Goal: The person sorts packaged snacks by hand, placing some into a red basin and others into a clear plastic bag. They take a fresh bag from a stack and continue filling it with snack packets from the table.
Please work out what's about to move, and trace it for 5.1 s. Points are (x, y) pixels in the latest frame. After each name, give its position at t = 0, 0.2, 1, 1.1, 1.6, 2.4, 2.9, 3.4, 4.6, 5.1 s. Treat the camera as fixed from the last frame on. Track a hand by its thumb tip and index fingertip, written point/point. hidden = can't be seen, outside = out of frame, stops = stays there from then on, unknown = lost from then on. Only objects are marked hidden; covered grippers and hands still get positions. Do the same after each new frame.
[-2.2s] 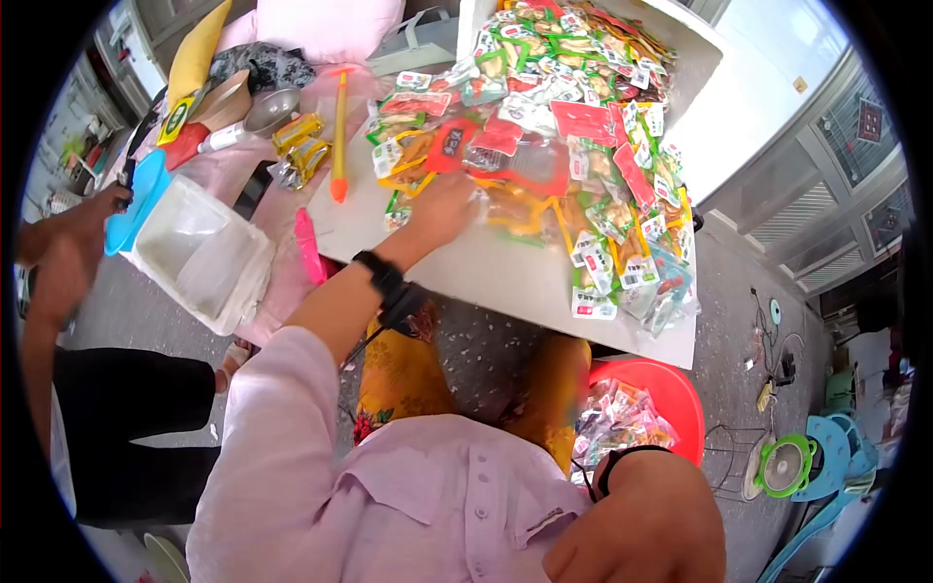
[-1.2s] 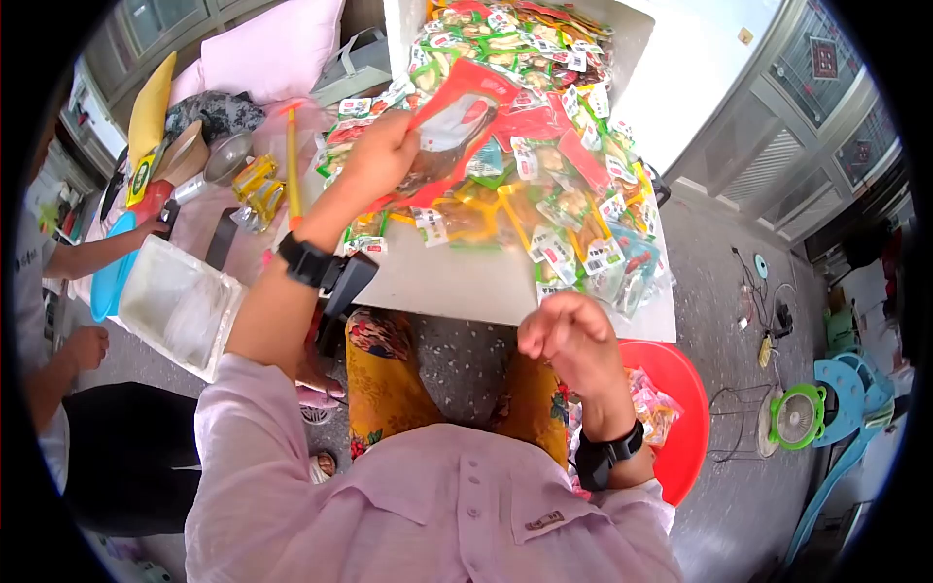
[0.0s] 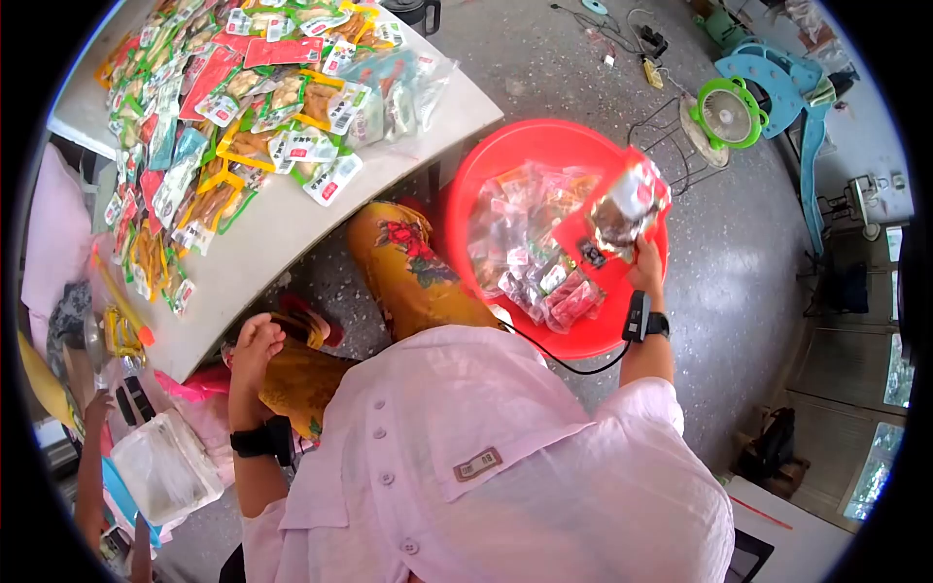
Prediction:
large red snack pouch: (615, 216) (601, 264) (571, 241) (557, 239) stops
clear bag of blue snack packets: (391, 90) (391, 90) (391, 90) (391, 90) (391, 90) (383, 88) (389, 95) (380, 96) (335, 130) (225, 259)
left hand: (265, 327)/(269, 318) (266, 332)/(269, 324) (264, 324)/(265, 318) (262, 322)/(264, 315) (233, 314)/(235, 306) (194, 237)/(191, 218) (182, 299)/(165, 283) (156, 443)/(140, 448) (307, 262)/(278, 228) (269, 318)/(254, 308)
right hand: (638, 233)/(630, 230) (618, 277)/(615, 286) (619, 230)/(618, 235) (605, 195)/(603, 198) (399, 116)/(408, 97) (386, 128)/(395, 109) (389, 125)/(406, 103) (414, 112)/(424, 97) (409, 117)/(401, 111) (252, 235)/(249, 233)

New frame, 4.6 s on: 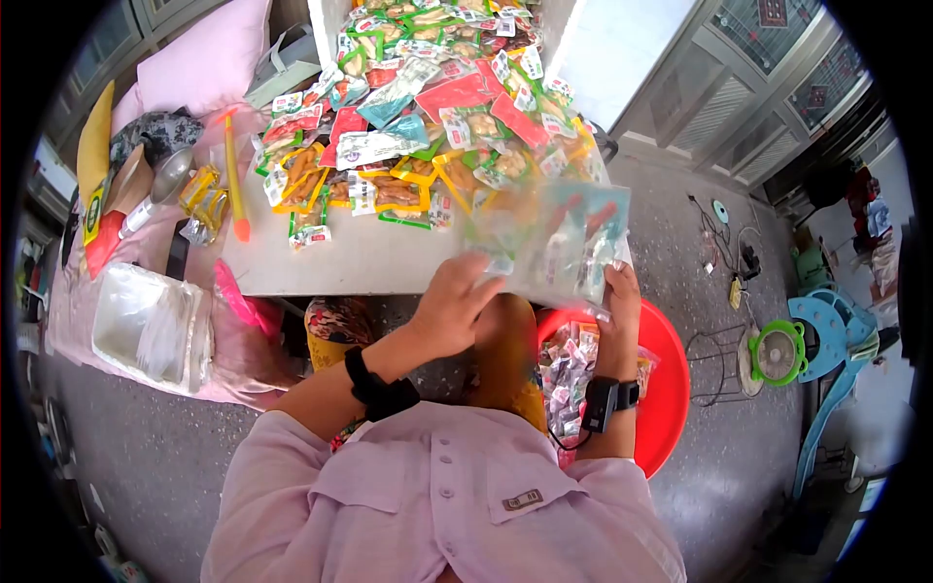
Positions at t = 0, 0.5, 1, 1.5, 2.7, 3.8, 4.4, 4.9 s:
clear bag of blue snack packets: (571, 245) (408, 254) (370, 245) (383, 243) (394, 254) (381, 248) stops
blue and white snack packet: (382, 143) (382, 143) (382, 143) (382, 143) (440, 145) (460, 322) (522, 265) (473, 260)
left hand: (489, 314)/(497, 279) (418, 327)/(418, 312) (413, 276)/(406, 275) (437, 238)/(430, 233) (415, 172)/(417, 129) (455, 292)/(465, 292) (445, 268)/(436, 263) (444, 276)/(437, 276)
right hand: (607, 267)/(603, 258) (442, 255)/(438, 251) (422, 253)/(416, 245) (451, 250)/(452, 238) (480, 241)/(477, 229) (505, 298)/(492, 287) (556, 277)/(553, 272) (498, 264)/(493, 257)

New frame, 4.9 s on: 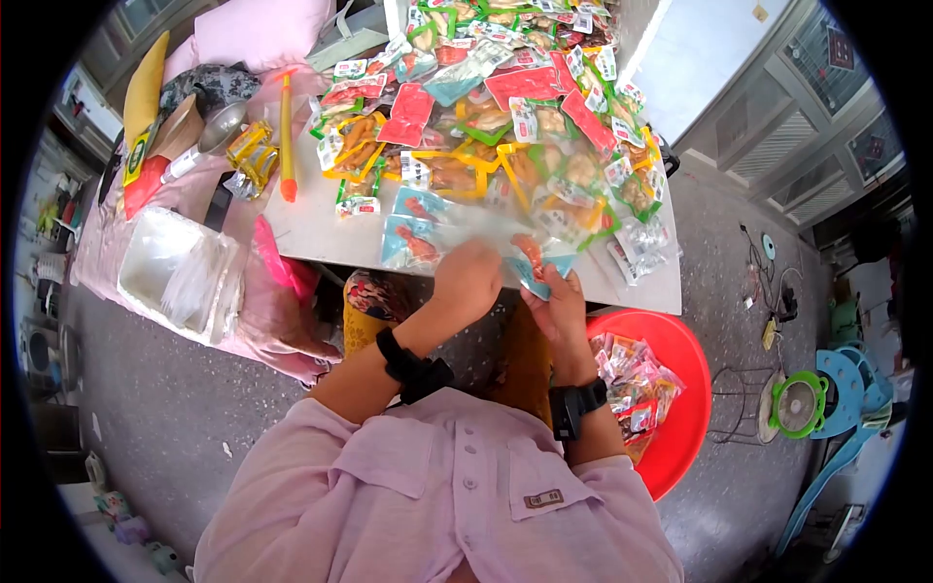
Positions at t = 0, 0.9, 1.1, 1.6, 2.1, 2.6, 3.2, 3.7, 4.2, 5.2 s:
clear bag of blue snack packets: (434, 236) (440, 240) (440, 239) (475, 299) (550, 363) (665, 413) (626, 464) hidden hidden hidden
blue and white snack packet: (525, 257) (454, 244) (454, 243) hidden hidden hidden hidden hidden hidden hidden
left hand: (494, 269)/(488, 268) (485, 303)/(492, 278) (474, 294)/(482, 276) (439, 288)/(445, 279) (477, 318)/(483, 292) (431, 327)/(433, 321) (431, 330)/(432, 322) (365, 299)/(365, 292) (203, 291)/(187, 278) (195, 278)/(188, 280)
right hand: (551, 265)/(547, 257) (506, 260)/(502, 259) (511, 265)/(508, 260) (487, 304)/(506, 253) (585, 353)/(590, 349) (679, 422)/(676, 428) (626, 486)/(626, 490) (637, 399)/(633, 399) (549, 339)/(546, 337) (548, 340)/(546, 335)

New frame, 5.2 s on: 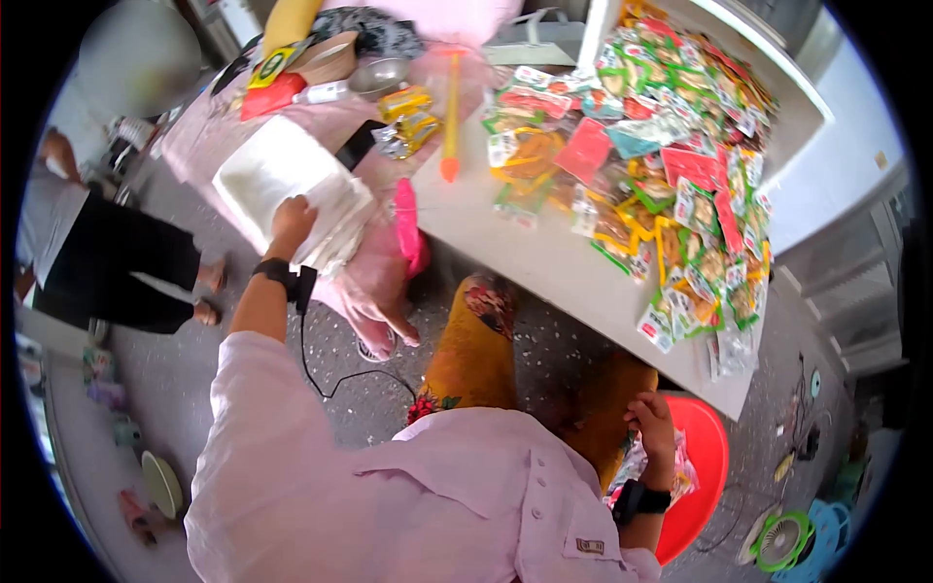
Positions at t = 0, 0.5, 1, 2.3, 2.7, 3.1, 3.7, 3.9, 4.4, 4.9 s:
clear plastic bag: (309, 219) (306, 207) (358, 177) (587, 266) (583, 267) (583, 267) (589, 267) (588, 265) (589, 270) (586, 274)
yellow snack packet: (692, 303) (692, 303) (692, 303) (692, 303) (711, 315) (669, 330) (650, 333) (648, 328) (629, 322) (618, 315)
left hand: (314, 209)/(304, 208) (298, 202)/(296, 198) (367, 187)/(362, 190) (604, 315)/(601, 309) (605, 316)/(602, 310) (610, 317)/(609, 310) stops
right hand: (638, 405)/(637, 400) (641, 402)/(638, 397) (655, 389)/(652, 379) (682, 313)/(688, 302) (729, 333)/(730, 330) (704, 350)/(700, 343) (682, 349)/(679, 342) (680, 344)/(677, 338) (652, 343)/(648, 339) (632, 343)/(630, 336)

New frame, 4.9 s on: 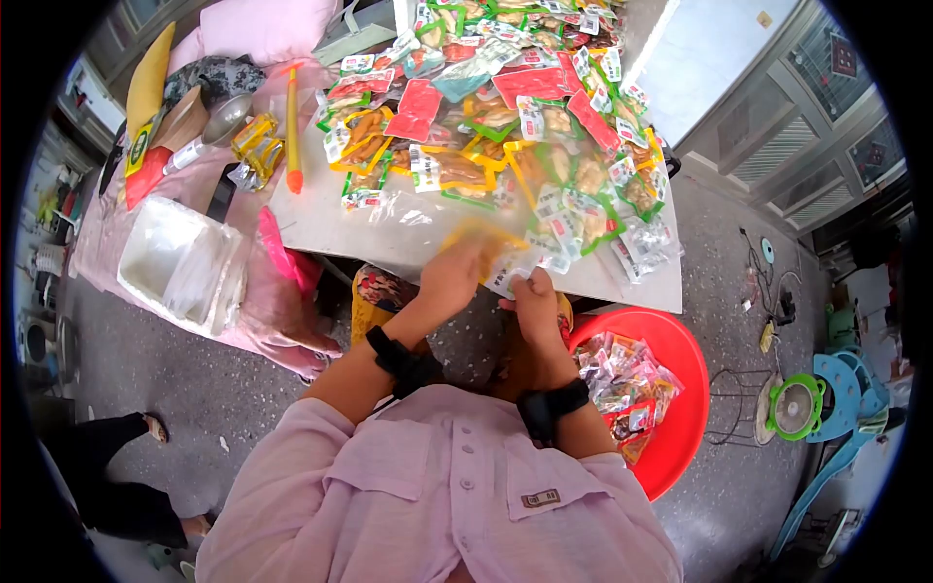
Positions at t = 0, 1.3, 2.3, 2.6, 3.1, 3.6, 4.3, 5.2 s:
clear plastic bag: (434, 227) (437, 220) (424, 231) (430, 231) (425, 236) (422, 240) (437, 249) (409, 234)
yellow snack packet: (488, 254) (426, 221) (426, 221) (426, 221) (426, 221) (416, 215) (440, 219) (414, 215)
yellow snack packet: (528, 173) (527, 170) (541, 257) (526, 263) (478, 254) (423, 253) (436, 258) hidden
yellow snack packet: (453, 171) (453, 171) (453, 171) (453, 171) (453, 171) (453, 171) (452, 172) (491, 254)
left hand: (478, 258)/(476, 254) (536, 179)/(536, 179) (465, 277)/(455, 261) (461, 267)/(452, 265) (473, 260)/(468, 259) (463, 275)/(458, 274) (425, 167)/(423, 160) (451, 231)/(448, 231)
right hand: (515, 276)/(512, 270) (545, 244)/(544, 239) (561, 269)/(563, 253) (546, 276)/(548, 257) (495, 259)/(489, 248) (480, 263)/(482, 270) (495, 254)/(494, 250) (526, 263)/(519, 250)

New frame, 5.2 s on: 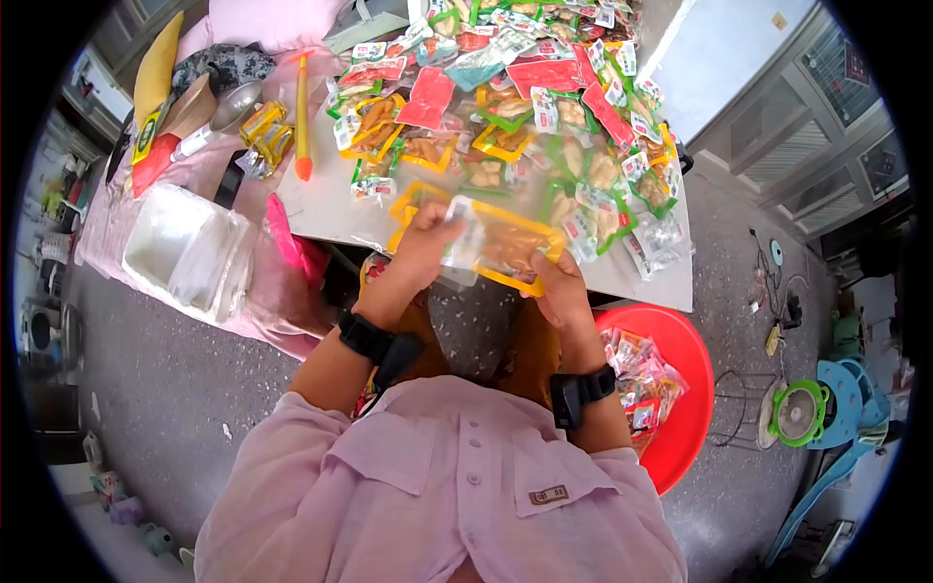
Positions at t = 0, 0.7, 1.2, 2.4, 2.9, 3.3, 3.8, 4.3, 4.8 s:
clear plastic bag: (415, 219) (415, 219) (429, 228) (439, 232) (440, 235) (445, 239) (488, 259) (579, 275) (633, 363)
yellow snack packet: (503, 245) (527, 276) (550, 264) (455, 240) (444, 225) (446, 225) (479, 236) hidden hidden
left hand: (462, 221)/(459, 221) (479, 256)/(485, 243) (490, 264)/(480, 243) (476, 269)/(473, 267) (464, 297)/(472, 274) (451, 276)/(464, 259) (455, 205)/(465, 203) (500, 236)/(518, 224) (544, 317)/(556, 317)
right hand: (538, 255)/(531, 242) (557, 291)/(566, 267) (576, 280)/(571, 266) (492, 258)/(489, 267) (487, 253)/(480, 253) (515, 253)/(513, 248) (555, 243)/(561, 225) (617, 261)/(617, 262) (594, 351)/(607, 328)

